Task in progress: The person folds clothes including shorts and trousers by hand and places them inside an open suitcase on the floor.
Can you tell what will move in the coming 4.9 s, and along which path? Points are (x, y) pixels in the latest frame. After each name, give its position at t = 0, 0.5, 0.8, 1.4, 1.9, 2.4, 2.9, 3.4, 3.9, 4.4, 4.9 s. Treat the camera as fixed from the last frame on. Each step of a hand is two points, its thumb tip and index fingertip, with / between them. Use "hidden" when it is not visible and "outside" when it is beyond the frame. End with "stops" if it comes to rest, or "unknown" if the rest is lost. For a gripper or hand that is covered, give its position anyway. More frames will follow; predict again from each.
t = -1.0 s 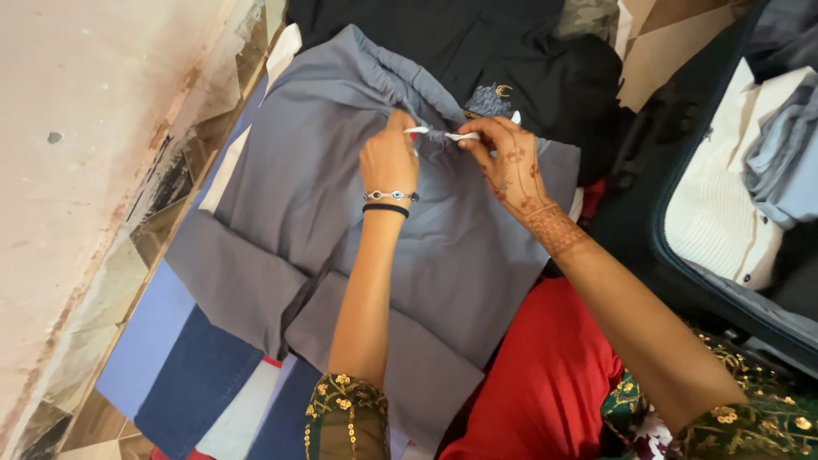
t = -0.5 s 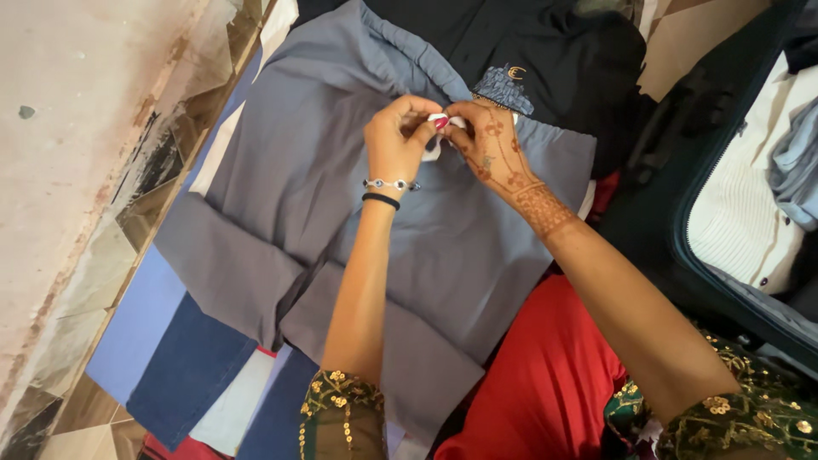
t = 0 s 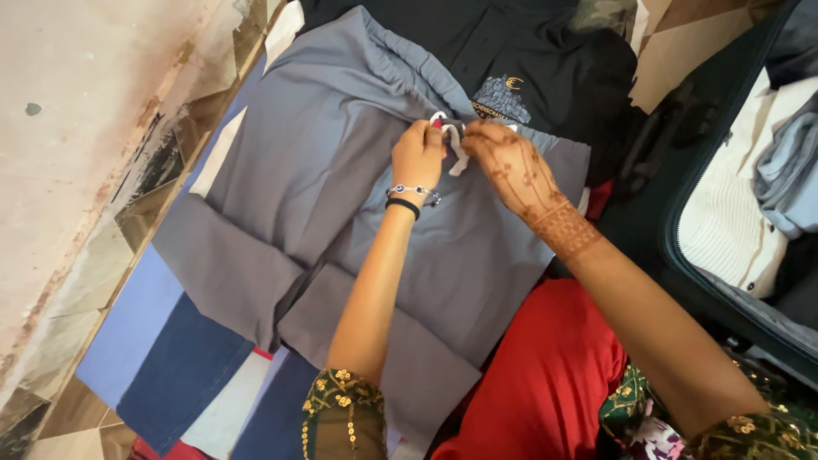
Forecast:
white trouser drawstring: (452, 134) (460, 146) (452, 140) (459, 147) (455, 146) (436, 143) (434, 146) (442, 147) (452, 155) (454, 144) (454, 159)
left hand: (435, 125)/(439, 133) (453, 147)/(462, 154) (439, 146)/(437, 135) (414, 147)/(411, 147) (408, 154)/(416, 141) (424, 153)/(427, 122) (421, 149)/(423, 132) (422, 146)/(432, 155) (435, 162)/(434, 167) (437, 145)/(449, 151) (443, 159)/(453, 163)
right hand: (475, 155)/(463, 141) (460, 139)/(455, 134) (479, 140)/(475, 136) (491, 156)/(491, 143) (496, 150)/(493, 142) (449, 159)/(450, 134) (441, 150)/(437, 139) (478, 176)/(458, 164) (494, 176)/(474, 158) (491, 184)/(471, 169) (451, 159)/(444, 150)

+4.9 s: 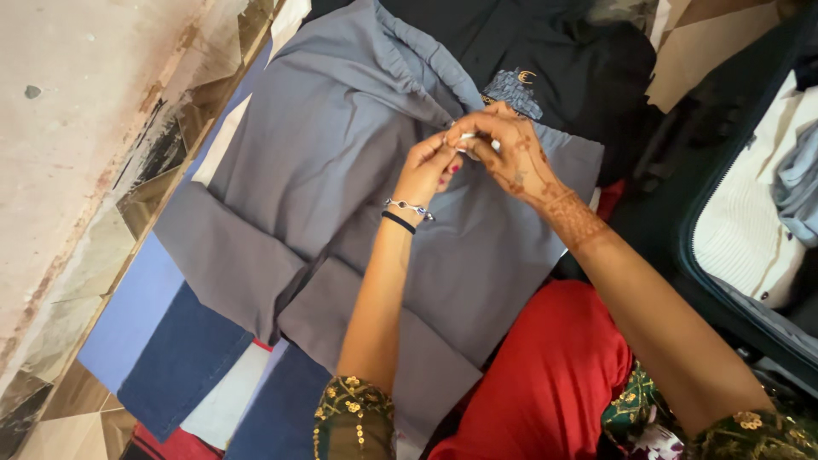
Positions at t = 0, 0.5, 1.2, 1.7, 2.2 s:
white trouser drawstring: (464, 142) (448, 129) (439, 150) (439, 147) (442, 137)
left hand: (452, 141)/(462, 146) (445, 141)/(458, 149) (423, 143)/(432, 150) (425, 137)/(437, 150) (427, 126)/(435, 129)
right hand: (462, 143)/(455, 133) (445, 127)/(438, 98) (441, 148)/(425, 124) (444, 143)/(433, 121) (451, 139)/(451, 129)

